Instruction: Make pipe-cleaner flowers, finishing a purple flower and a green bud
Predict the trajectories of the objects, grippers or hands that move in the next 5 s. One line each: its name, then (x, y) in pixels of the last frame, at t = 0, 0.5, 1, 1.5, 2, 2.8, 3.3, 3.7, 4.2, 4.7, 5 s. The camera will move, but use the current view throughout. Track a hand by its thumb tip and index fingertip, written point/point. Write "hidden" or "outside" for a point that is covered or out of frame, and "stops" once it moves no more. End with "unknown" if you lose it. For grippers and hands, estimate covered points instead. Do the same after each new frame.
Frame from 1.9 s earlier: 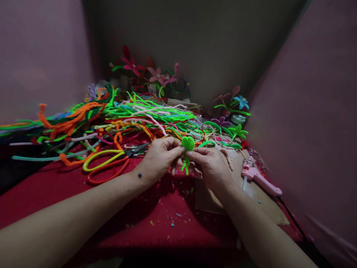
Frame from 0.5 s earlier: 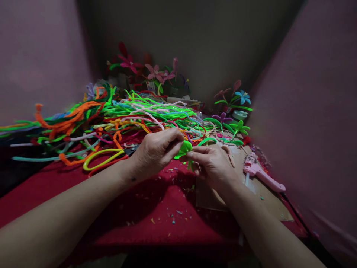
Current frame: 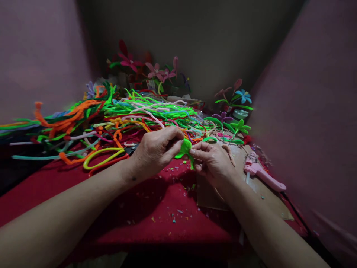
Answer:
green pipe-cleaner bud: (186, 147) (187, 149) (188, 149) (187, 148) (191, 141) (188, 139) (190, 144) (190, 144) (189, 146) (193, 141) (191, 143)
left hand: (182, 143)/(183, 145) (183, 146)/(184, 148) (183, 146)/(185, 147) (183, 145)/(184, 147) (184, 139)/(181, 136) (180, 140)/(182, 139) (183, 147)/(186, 146) (183, 147)/(186, 146) (182, 147)/(184, 146) (183, 138)/(183, 134) (186, 144)/(185, 141)
right hand: (189, 149)/(192, 151) (187, 154)/(190, 156) (189, 157)/(192, 157) (190, 154)/(192, 158) (198, 145)/(193, 148) (193, 143)/(190, 147) (195, 148)/(192, 148) (195, 149)/(194, 149) (193, 152)/(192, 155) (196, 149)/(197, 151) (197, 150)/(195, 153)

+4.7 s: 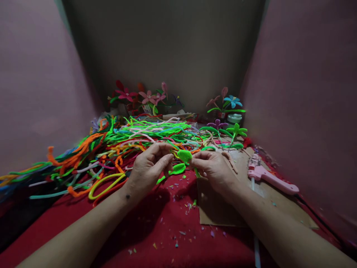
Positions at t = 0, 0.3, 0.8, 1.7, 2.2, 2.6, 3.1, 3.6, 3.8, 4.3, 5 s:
green pipe-cleaner bud: (185, 156) (183, 158) (182, 161) (183, 160) (182, 163) (182, 162) (185, 160) (181, 156) (176, 154) (181, 156) (178, 159)
left hand: (174, 156)/(174, 152) (178, 160)/(177, 157) (175, 162)/(176, 162) (177, 157)/(176, 152) (178, 159)/(176, 163) (178, 158)/(176, 162) (175, 169)/(179, 168) (170, 172)/(182, 171) (165, 169)/(175, 166) (167, 176)/(180, 169) (164, 164)/(172, 161)
right hand: (190, 164)/(190, 165) (190, 165)/(189, 167) (187, 165)/(190, 164) (189, 168)/(194, 167) (190, 171)/(193, 171) (189, 169)/(192, 169) (196, 164)/(193, 165) (191, 151)/(190, 156) (186, 148)/(185, 153) (195, 152)/(190, 158) (195, 162)/(186, 162)

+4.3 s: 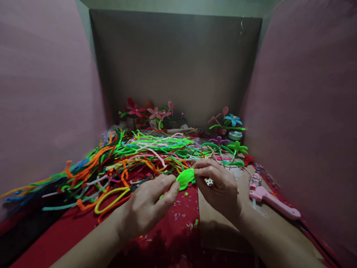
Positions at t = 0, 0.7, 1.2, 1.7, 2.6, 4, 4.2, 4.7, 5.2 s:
green pipe-cleaner bud: (186, 176) (183, 179) (183, 179) (189, 173) (181, 185) stops
left hand: (172, 195)/(185, 189) (170, 183)/(177, 182) (172, 170)/(171, 170) (171, 176)/(171, 177) (162, 168)/(163, 165) (182, 185)/(182, 178) (181, 186)/(183, 179) (185, 179)/(184, 175) (160, 169)/(160, 166)
right hand: (198, 174)/(194, 180) (199, 183)/(190, 182) (195, 182)/(190, 183) (200, 175)/(196, 178) (192, 186)/(190, 191) (189, 188)/(189, 192) (189, 188)/(190, 193) (188, 190)/(188, 193) (190, 185)/(189, 190)

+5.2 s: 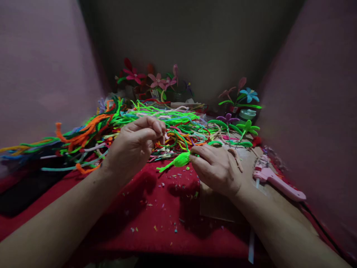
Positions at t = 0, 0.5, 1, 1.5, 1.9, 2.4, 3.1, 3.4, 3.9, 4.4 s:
green pipe-cleaner bud: (184, 159) (189, 151) (197, 139) (210, 129) (207, 130) (203, 133) (195, 145) (194, 147) (191, 151) (184, 162)
left hand: (161, 138)/(161, 134) (145, 124)/(151, 126) (163, 131)/(165, 130) (150, 117)/(147, 131) (187, 160)/(183, 162) (189, 158)/(191, 155) (198, 187)/(200, 188) (195, 205)/(192, 203) (182, 152)/(180, 154) (185, 160)/(186, 157)
right hand: (194, 159)/(191, 164) (201, 151)/(196, 156) (207, 144)/(205, 147) (214, 136)/(217, 137) (207, 137)/(216, 133) (204, 141)/(211, 138) (206, 146)/(207, 140) (207, 147)/(206, 142) (205, 150)/(198, 148) (193, 159)/(186, 158)

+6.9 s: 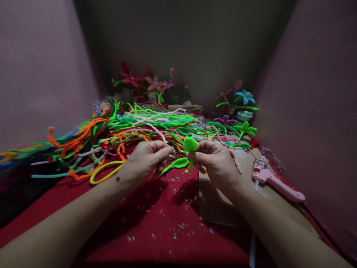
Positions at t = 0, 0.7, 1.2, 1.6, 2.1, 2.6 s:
green pipe-cleaner bud: (190, 146) (189, 146) (194, 143) (194, 143) (197, 138) (195, 138)
left hand: (176, 150)/(170, 161) (183, 157)/(180, 164) (182, 157)/(183, 163) (178, 164)/(179, 164) (183, 158)/(180, 169) (193, 171)/(191, 178)
right hand: (190, 154)/(194, 153) (189, 158)/(194, 153) (191, 157)/(196, 150) (189, 159)/(198, 151) (197, 154)/(197, 148) (197, 154)/(197, 143)

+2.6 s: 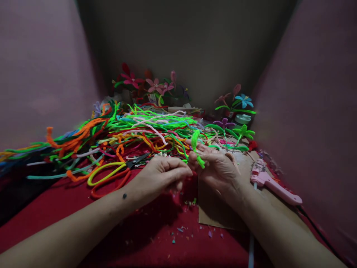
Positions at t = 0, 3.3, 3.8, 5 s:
green pipe-cleaner bud: (195, 141) (171, 144) stops
pink hot glue gun: (271, 183) (208, 160) stops
left hand: (192, 173)/(190, 181) (171, 151)/(163, 161) stops
right hand: (196, 156)/(197, 146) (194, 168)/(191, 147) stops

